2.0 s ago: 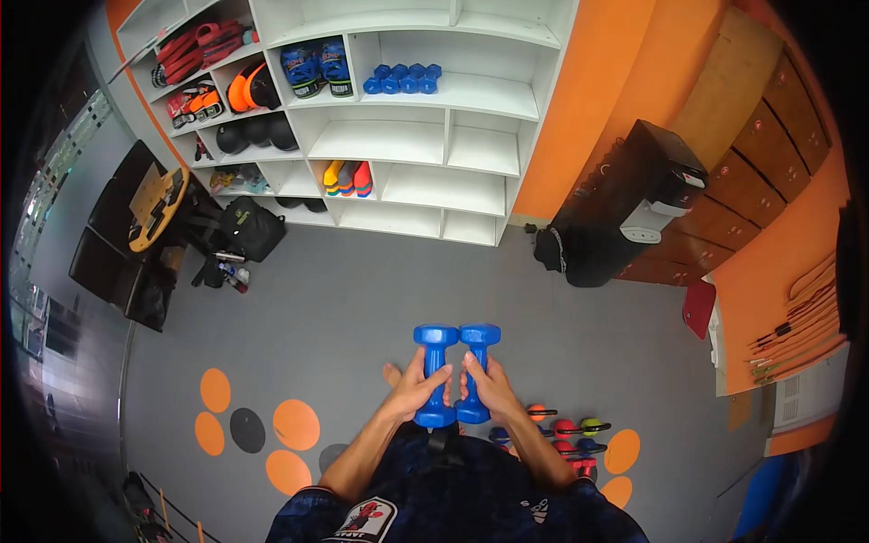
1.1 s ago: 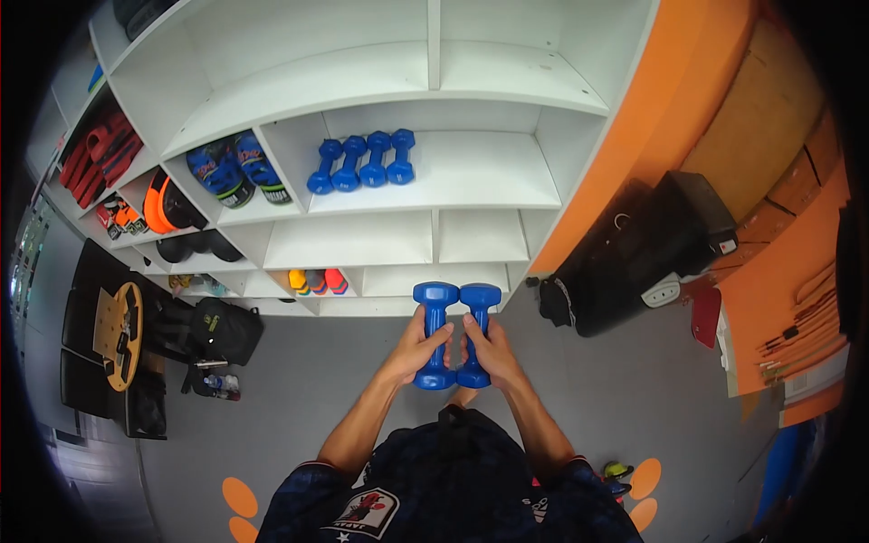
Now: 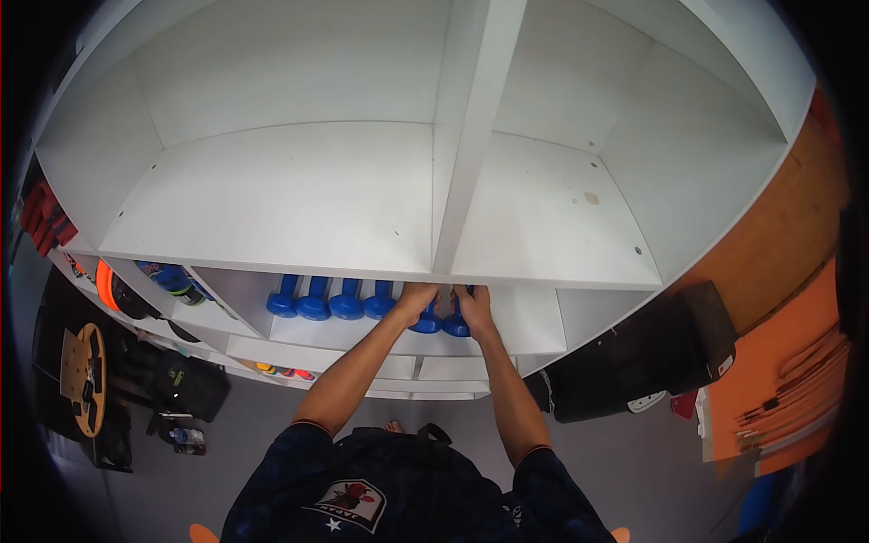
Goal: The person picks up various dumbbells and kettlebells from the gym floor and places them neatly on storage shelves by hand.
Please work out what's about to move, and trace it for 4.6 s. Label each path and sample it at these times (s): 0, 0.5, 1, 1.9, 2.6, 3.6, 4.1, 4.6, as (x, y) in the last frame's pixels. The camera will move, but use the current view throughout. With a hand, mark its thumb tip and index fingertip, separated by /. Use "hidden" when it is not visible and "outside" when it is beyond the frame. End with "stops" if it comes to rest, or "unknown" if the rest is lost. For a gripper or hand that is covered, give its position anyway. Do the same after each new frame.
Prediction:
blue dumbbell: (426, 305) (423, 304) (423, 304) (451, 300) hidden hidden hidden hidden
blue dumbbell: (460, 307) (456, 305) (455, 305) (481, 300) hidden hidden hidden hidden
left hand: (445, 277)/(447, 276) (434, 270)/(436, 272) (433, 265)/(427, 256) (523, 414)/(530, 412) outside outside outside unknown
right hand: (455, 281)/(455, 282) (444, 280)/(443, 280) (446, 273)/(445, 270) (517, 493)/(522, 494) outside outside outside unknown

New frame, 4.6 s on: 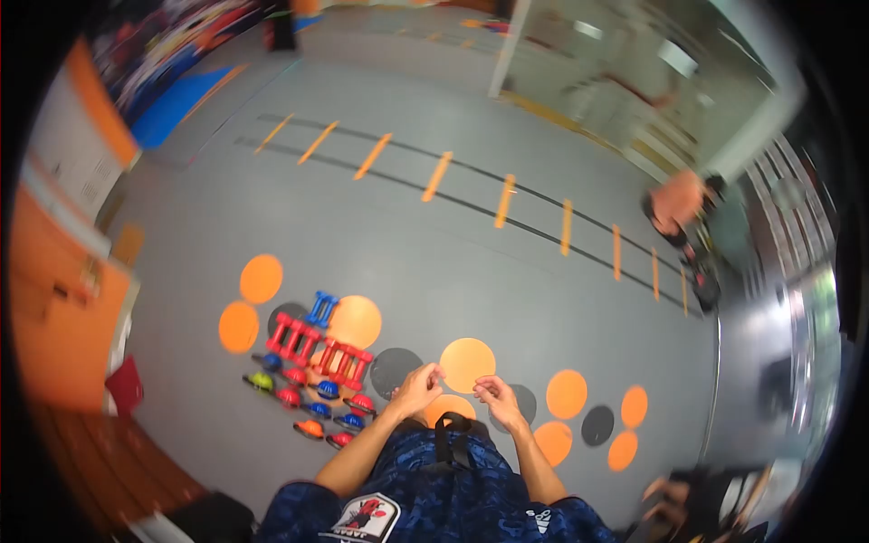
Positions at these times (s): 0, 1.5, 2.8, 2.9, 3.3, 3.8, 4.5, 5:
blue dumbbell: (327, 311) (327, 311) (327, 311) (327, 311) (329, 312) (320, 296) (342, 263) (366, 343)
blue dumbbell: (316, 307) (316, 307) (316, 307) (316, 307) (316, 309) (302, 291) (309, 263) (324, 343)
left hand: (437, 388)/(440, 376) (289, 233)/(281, 235) (324, 307)/(332, 316) (325, 310)/(332, 319) (323, 314)/(327, 322) (312, 296)/(315, 304) (332, 269)/(336, 279) (354, 349)/(366, 369)
right hand: (477, 387)/(477, 382) (307, 205)/(305, 207) (310, 298)/(306, 302) (316, 306)/(310, 309) (321, 316)/(320, 315) (307, 298)/(307, 296) (314, 273)/(318, 285) (332, 359)/(336, 367)

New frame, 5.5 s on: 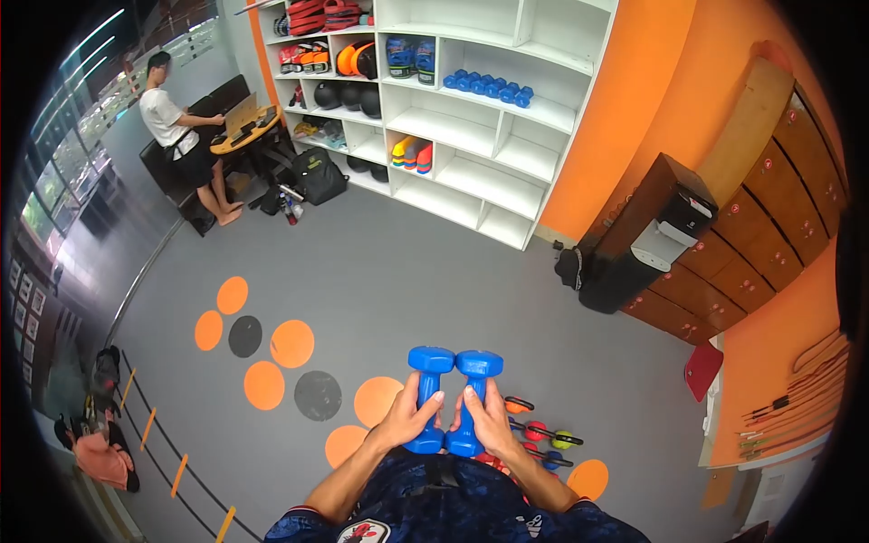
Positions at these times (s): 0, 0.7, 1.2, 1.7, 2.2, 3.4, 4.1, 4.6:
blue dumbbell: (428, 399) (430, 184) (502, 136) (530, 106) (540, 91) (542, 116) (543, 115) (535, 128)
blue dumbbell: (472, 402) (457, 189) (523, 140) (547, 108) (554, 95) (555, 124) (556, 118) (556, 114)
left hand: (442, 395)/(437, 371) (441, 186)/(443, 176) (509, 137)/(508, 130) (536, 108)/(534, 102) (544, 93)/(543, 87) (548, 101)/(546, 102) (554, 102)/(550, 101) (543, 113)/(540, 113)
right hand: (467, 388)/(467, 375) (457, 185)/(463, 184) (520, 136)/(525, 135) (544, 106)/(547, 106) (550, 93)/(554, 92) (557, 110)/(559, 110) (555, 102)/(560, 100) (550, 105)/(555, 104)

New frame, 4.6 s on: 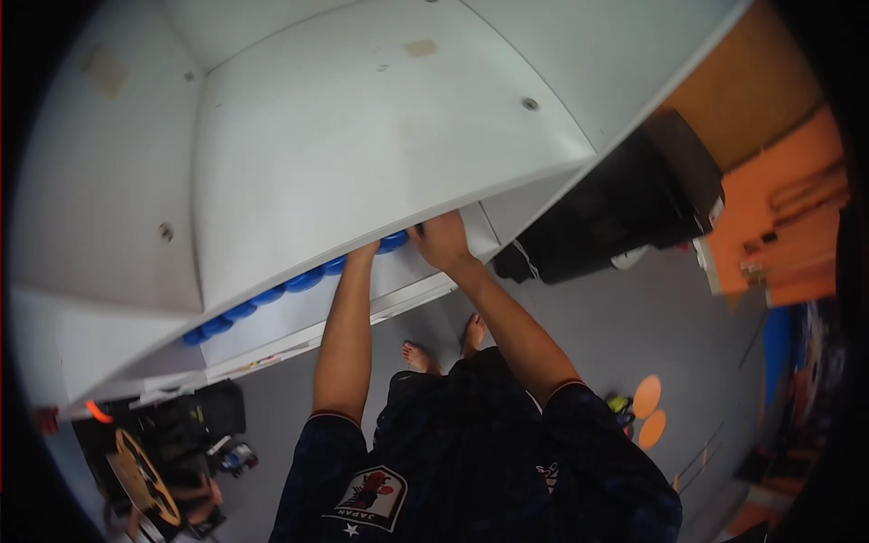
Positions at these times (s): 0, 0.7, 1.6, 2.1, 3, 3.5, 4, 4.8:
blue dumbbell: (390, 242) (383, 209) (383, 209) hidden hidden hidden hidden hidden
blue dumbbell: (421, 207) (411, 193) (411, 193) hidden hidden hidden hidden hidden
left hand: (376, 195)/(365, 186) (425, 257)/(420, 240) (530, 483)/(533, 477) (558, 509)/(572, 500) outside outside outside outside
right hand: (406, 219)/(410, 198) (506, 404)/(506, 396) (527, 521)/(536, 518) outside outside outside outside outside

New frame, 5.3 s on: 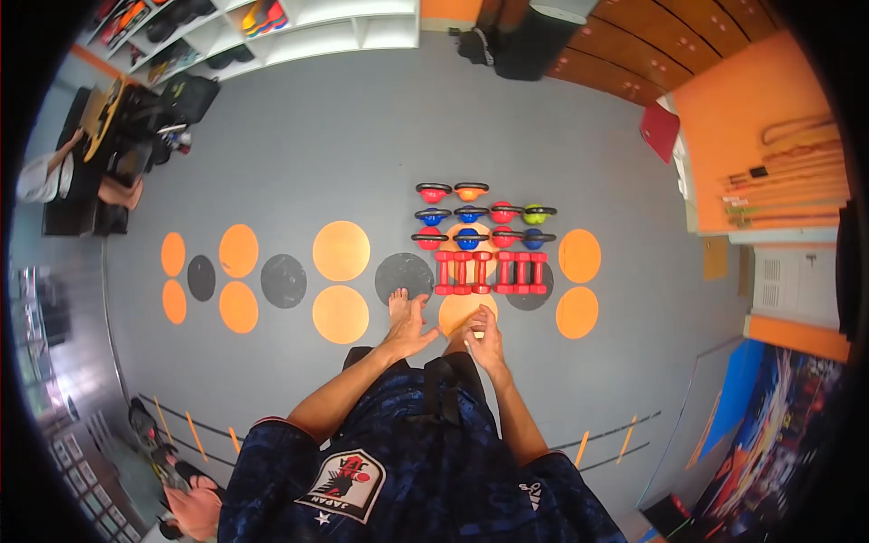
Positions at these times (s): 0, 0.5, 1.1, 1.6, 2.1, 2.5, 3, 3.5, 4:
red 4 kg dumbbell: (443, 273) (443, 273) (443, 273) (445, 274) (444, 274) (444, 274) (443, 275) (447, 278) (462, 304)
red 5 kg dumbbell: (462, 273) (462, 273) (462, 273) (463, 272) (462, 274) (461, 274) (477, 285) (487, 285) (500, 305)
left hand: (435, 327)/(424, 294) (455, 319)/(427, 292) (456, 273)/(438, 268) (452, 268)/(439, 263) (450, 267)/(446, 263) (450, 267)/(443, 262) (449, 269)/(443, 263) (453, 275)/(450, 269) (472, 303)/(471, 296)
right hand: (465, 330)/(481, 306) (489, 312)/(499, 281) (463, 280)/(466, 267) (456, 268)/(468, 261) (454, 267)/(459, 264) (455, 267)/(456, 267) (468, 282)/(470, 279) (478, 282)/(481, 277) (489, 302)/(492, 293)

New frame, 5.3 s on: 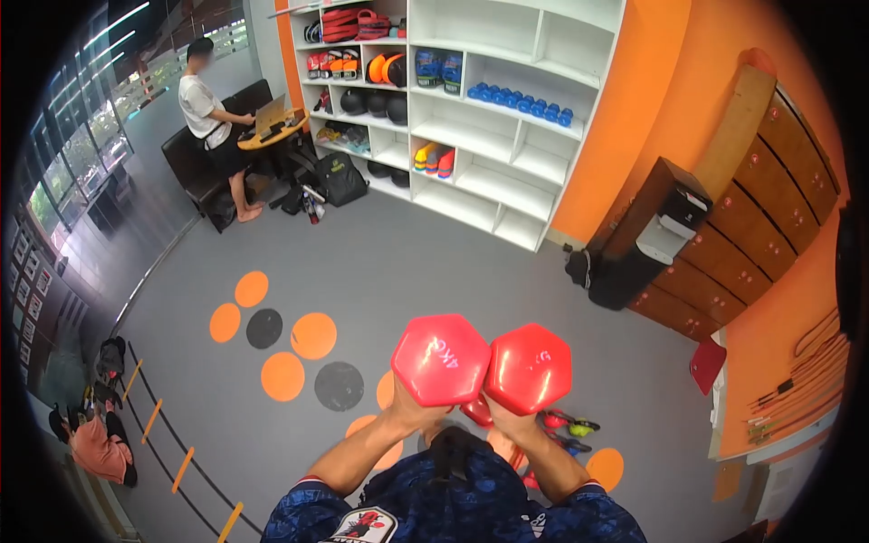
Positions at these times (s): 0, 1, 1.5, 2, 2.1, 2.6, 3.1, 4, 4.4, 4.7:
red 4 kg dumbbell: (440, 372) (398, 153) (403, 110) (425, 93) (423, 95) (409, 97) (413, 97) (417, 125) (427, 117) (427, 117)
red 5 kg dumbbell: (519, 377) (443, 152) (438, 121) (453, 100) (449, 95) (433, 102) (436, 108) (430, 124) (438, 121) (439, 120)
left hand: (465, 389)/(457, 369) (405, 156)/(408, 148) (411, 114)/(413, 105) (435, 96)/(435, 91) (433, 97)/(433, 94) (416, 99)/(417, 95) (419, 99)/(419, 95) (420, 121)/(419, 122) (430, 114)/(428, 113) (431, 114)/(431, 113)
right hand: (473, 393)/(485, 369) (413, 158)/(415, 154) (420, 125)/(421, 123) (438, 104)/(440, 99) (436, 99)/(438, 94) (419, 105)/(421, 101) (424, 111)/(426, 109) (427, 123)/(427, 124) (436, 118)/(436, 118) (437, 116)/(437, 117)

